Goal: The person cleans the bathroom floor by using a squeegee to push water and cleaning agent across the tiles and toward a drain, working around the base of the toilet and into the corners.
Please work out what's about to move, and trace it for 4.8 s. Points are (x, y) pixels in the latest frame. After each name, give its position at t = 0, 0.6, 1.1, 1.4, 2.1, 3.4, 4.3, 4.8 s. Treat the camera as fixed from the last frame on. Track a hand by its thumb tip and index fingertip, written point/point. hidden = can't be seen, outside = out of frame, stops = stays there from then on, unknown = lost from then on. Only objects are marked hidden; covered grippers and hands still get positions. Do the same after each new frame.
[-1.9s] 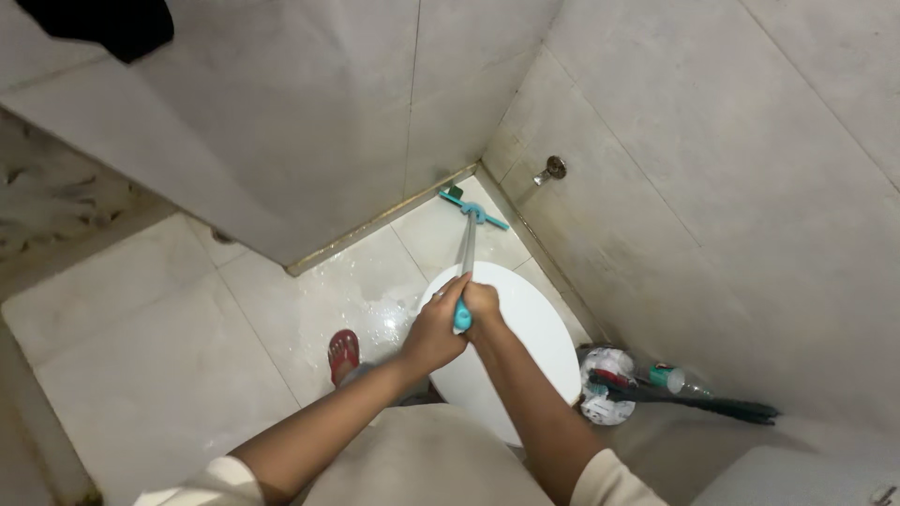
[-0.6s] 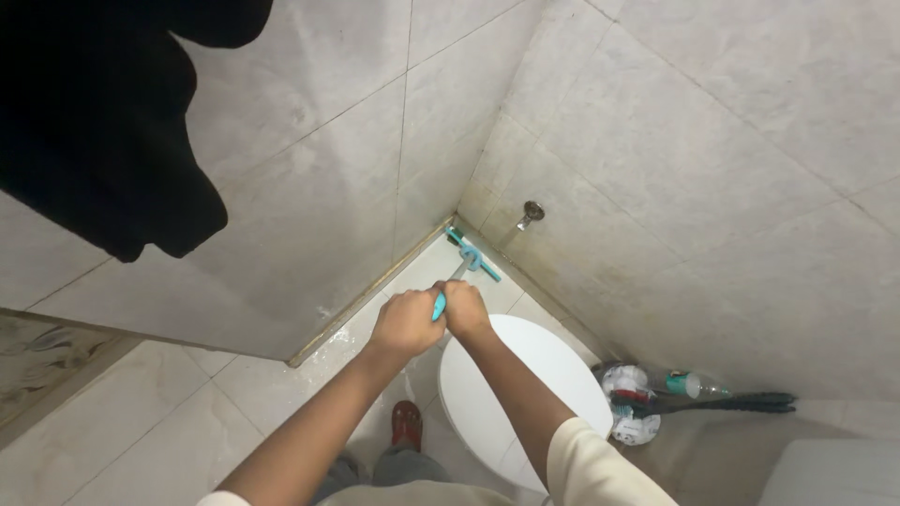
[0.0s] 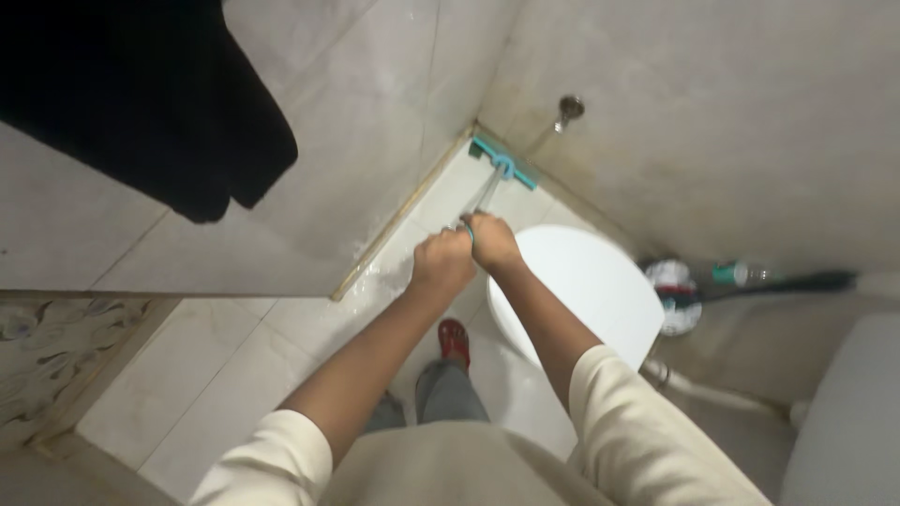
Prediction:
teal long-handled floor squeegee: (487, 194) (475, 211) (472, 219) (476, 195) (484, 190) (483, 198) (446, 236) (489, 188)
small dark green scrub pad: (475, 150) (475, 150) (475, 150) (475, 150) (475, 150) (475, 150) (456, 166) (480, 143)
left hand: (457, 255)/(461, 246) (450, 275)/(442, 275) (445, 278)/(448, 280) (445, 266)/(448, 265) (464, 243)/(468, 247) (458, 256)/(458, 257) (418, 303)/(420, 302) (482, 224)/(478, 229)
right hand: (464, 231)/(463, 223) (451, 258)/(447, 242) (446, 265)/(440, 245) (449, 256)/(444, 239) (469, 252)/(460, 227) (452, 261)/(453, 250) (409, 297)/(420, 294) (465, 240)/(470, 227)

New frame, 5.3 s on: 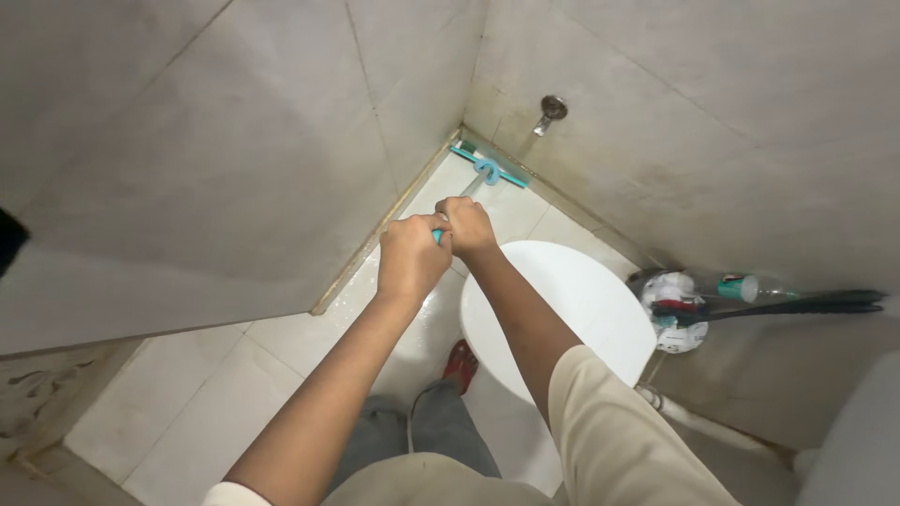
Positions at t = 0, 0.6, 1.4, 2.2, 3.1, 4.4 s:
teal long-handled floor squeegee: (472, 187) (535, 209) (644, 267) (678, 284) (663, 258) (716, 298)
small dark green scrub pad: (465, 146) (518, 177) (599, 220) (621, 228) (611, 228) hidden
left hand: (449, 233)/(448, 226) (531, 258)/(537, 252) (720, 346)/(716, 334) (759, 366)/(752, 350) (771, 367)/(790, 355) (871, 420)/(849, 424)
right hand: (441, 230)/(440, 218) (506, 244)/(511, 242) (649, 301)/(646, 297) (714, 317)/(695, 302) (658, 291)/(653, 281) (710, 333)/(709, 316)

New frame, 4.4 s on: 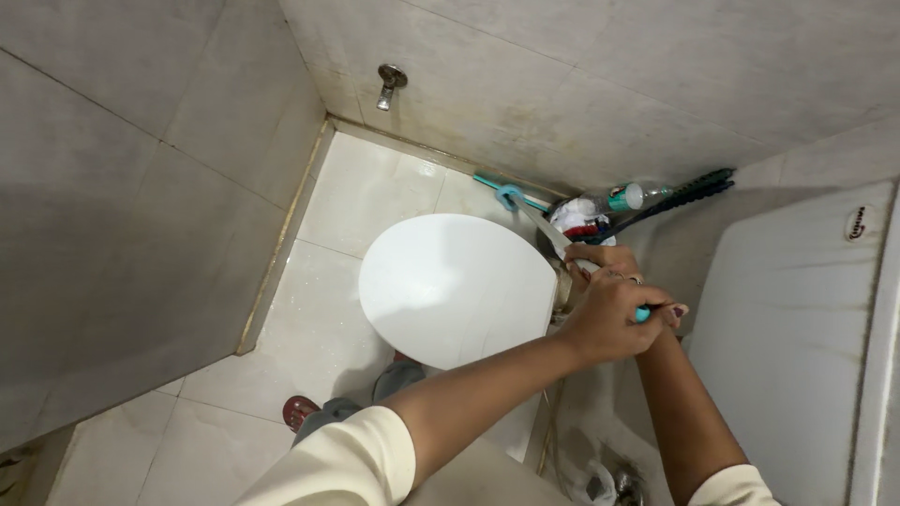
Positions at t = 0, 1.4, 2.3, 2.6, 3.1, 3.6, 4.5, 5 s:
teal long-handled floor squeegee: (551, 235) (538, 224) (414, 157) (470, 171) (626, 203) (616, 177) (680, 252) (735, 296)
left hand: (679, 312)/(668, 320) (646, 303)/(639, 294) (444, 169)/(429, 189) (500, 181)/(482, 197) (651, 222)/(628, 218) (664, 176)/(646, 183) (725, 264)/(698, 278) (776, 326)/(738, 320)
right hand: (564, 266)/(558, 250) (566, 253)/(568, 243) (406, 176)/(416, 160) (442, 189)/(460, 166) (597, 197)/(584, 184) (561, 195)/(566, 181) (613, 270)/(619, 245) (643, 295)/(665, 276)

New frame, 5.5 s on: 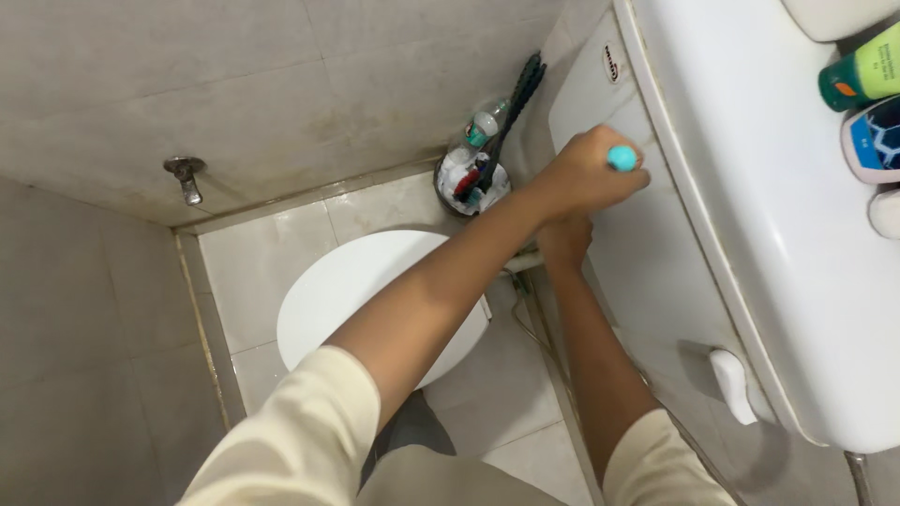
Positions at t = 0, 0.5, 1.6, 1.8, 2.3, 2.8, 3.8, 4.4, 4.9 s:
teal long-handled floor squeegee: (622, 157) (610, 165) (623, 159) (651, 142) (680, 124) (664, 136) (559, 167) (576, 125) (610, 149)
left hand: (639, 177)/(609, 182) (628, 174)/(609, 169) (642, 164)/(617, 168) (671, 155)/(619, 170) (706, 148)/(659, 163) (689, 160)/(657, 170) (598, 180)/(584, 172) (614, 122)/(590, 113) (645, 158)/(607, 168)
right hand: (539, 207)/(559, 197) (537, 189)/(553, 184) (538, 192)/(553, 188) (548, 192)/(565, 186) (552, 192)/(565, 179) (547, 194)/(562, 193) (505, 204)/(524, 202) (485, 193)/(499, 173) (518, 209)/(535, 186)

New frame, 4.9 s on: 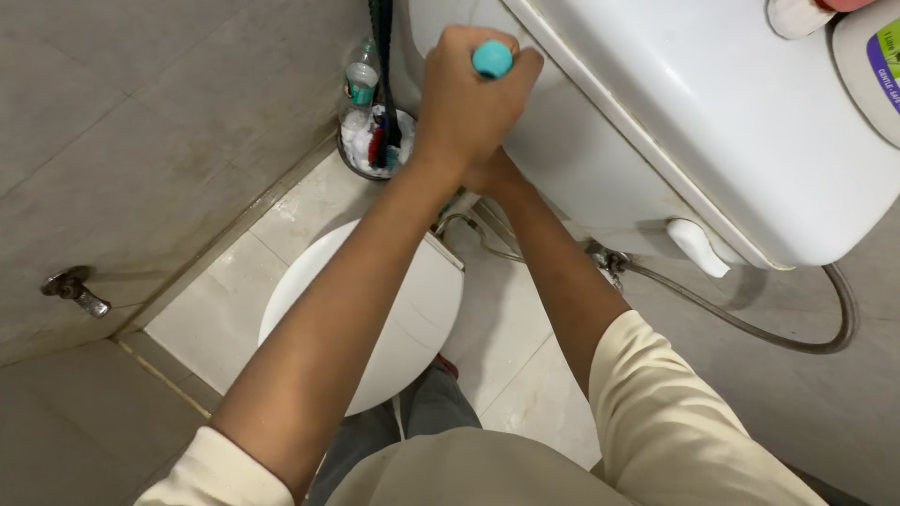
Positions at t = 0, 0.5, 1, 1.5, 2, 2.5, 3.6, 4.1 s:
teal long-handled floor squeegee: (491, 59) (504, 78) (464, 66) (483, 64) (456, 109) (414, 91) (464, 102) (474, 42)
left hand: (525, 62)/(493, 90) (534, 68)/(514, 84) (500, 54)/(477, 77) (519, 59)/(482, 100) (492, 98)/(468, 117) (434, 69)/(412, 98) (504, 95)/(483, 112) (514, 42)/(499, 42)
right hand: (434, 161)/(440, 127) (423, 155)/(441, 127) (405, 151)/(416, 113) (433, 175)/(431, 133) (417, 191)/(415, 152) (380, 119)/(376, 103) (438, 157)/(451, 125) (434, 150)/(436, 133)

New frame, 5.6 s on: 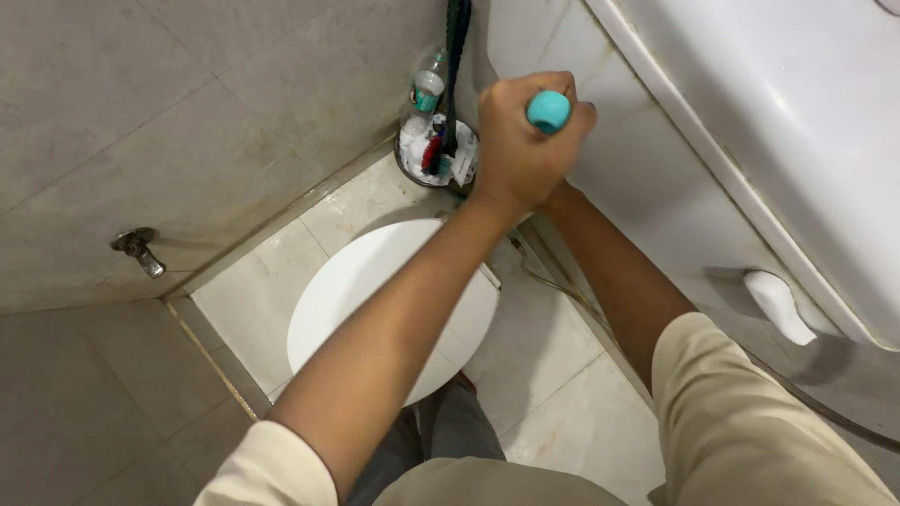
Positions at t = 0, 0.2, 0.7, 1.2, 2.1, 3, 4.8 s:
teal long-handled floor squeegee: (547, 111) (546, 104) (557, 34) (572, 7) (469, 199) (597, 90) (435, 500)
left hand: (581, 102)/(550, 125) (586, 103)/(556, 121) (601, 46)/(586, 57) (600, 28)/(572, 37) (504, 171)/(492, 190) (627, 111)/(591, 124) unknown
right hand: (558, 119)/(541, 132) (494, 176)/(498, 132) (478, 124)/(495, 109) (473, 150)/(484, 154) (474, 146)/(468, 158) (499, 165)/(515, 156) (617, 261)/(622, 72)

